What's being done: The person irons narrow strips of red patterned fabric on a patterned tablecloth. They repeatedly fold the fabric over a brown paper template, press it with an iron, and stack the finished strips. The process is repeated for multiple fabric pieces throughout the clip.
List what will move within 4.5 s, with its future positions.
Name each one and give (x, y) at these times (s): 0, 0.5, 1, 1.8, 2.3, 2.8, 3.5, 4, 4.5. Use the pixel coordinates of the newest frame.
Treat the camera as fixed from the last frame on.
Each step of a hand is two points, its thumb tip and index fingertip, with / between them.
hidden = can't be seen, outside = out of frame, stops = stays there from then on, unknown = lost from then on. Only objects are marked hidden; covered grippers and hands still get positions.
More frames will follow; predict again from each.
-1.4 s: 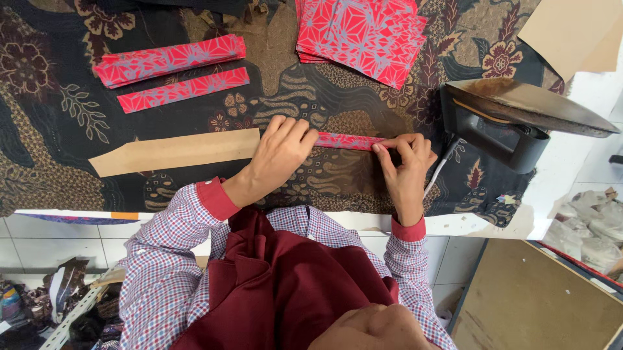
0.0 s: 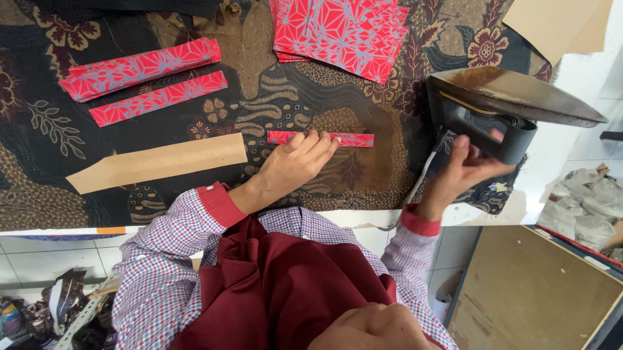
clothes iron: (506, 109) (408, 164) (383, 155) (360, 149) (316, 142) (393, 148) (515, 93) stops
folded red patterned fabric strip: (321, 139) (317, 144) (295, 146) (284, 143) (295, 144) (307, 144) (302, 152) (152, 131) (120, 105)
left hand: (318, 157)/(333, 136) (317, 159)/(332, 139) (289, 149)/(279, 134) (277, 140)/(268, 136) (257, 140)/(258, 131) (283, 142)/(277, 136) (278, 143)/(278, 132) (126, 123)/(122, 117) (96, 105)/(70, 106)
right hand: (463, 141)/(491, 145) (401, 182)/(419, 164) (369, 168)/(394, 157) (353, 168)/(369, 151) (309, 164)/(328, 150) (383, 154)/(412, 150) (437, 138)/(451, 127) (248, 97)/(239, 89) (235, 74)/(246, 57)

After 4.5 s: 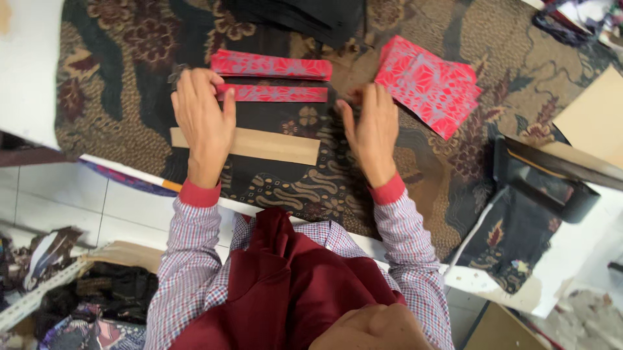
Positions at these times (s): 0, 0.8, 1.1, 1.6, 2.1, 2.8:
folded red patterned fabric strip: (273, 93) (292, 100) stops
brown paper template strip: (247, 144) (247, 144) (247, 144) (247, 144) (278, 164) (365, 175)
rectangular red patterned fabric piece: (435, 94) (440, 89) (447, 84) (381, 163) (380, 177) (379, 179)
left hand: (232, 89)/(219, 83) (407, 85)/(412, 82) (426, 79)/(426, 75) (351, 175)/(354, 161) (316, 172)/(314, 167) (335, 161)/(339, 153)
right hand: (341, 102)/(359, 92) (429, 122)/(445, 110) (424, 115)/(452, 103) (414, 192)/(410, 178) (401, 207)/(402, 192) (417, 193)/(438, 188)

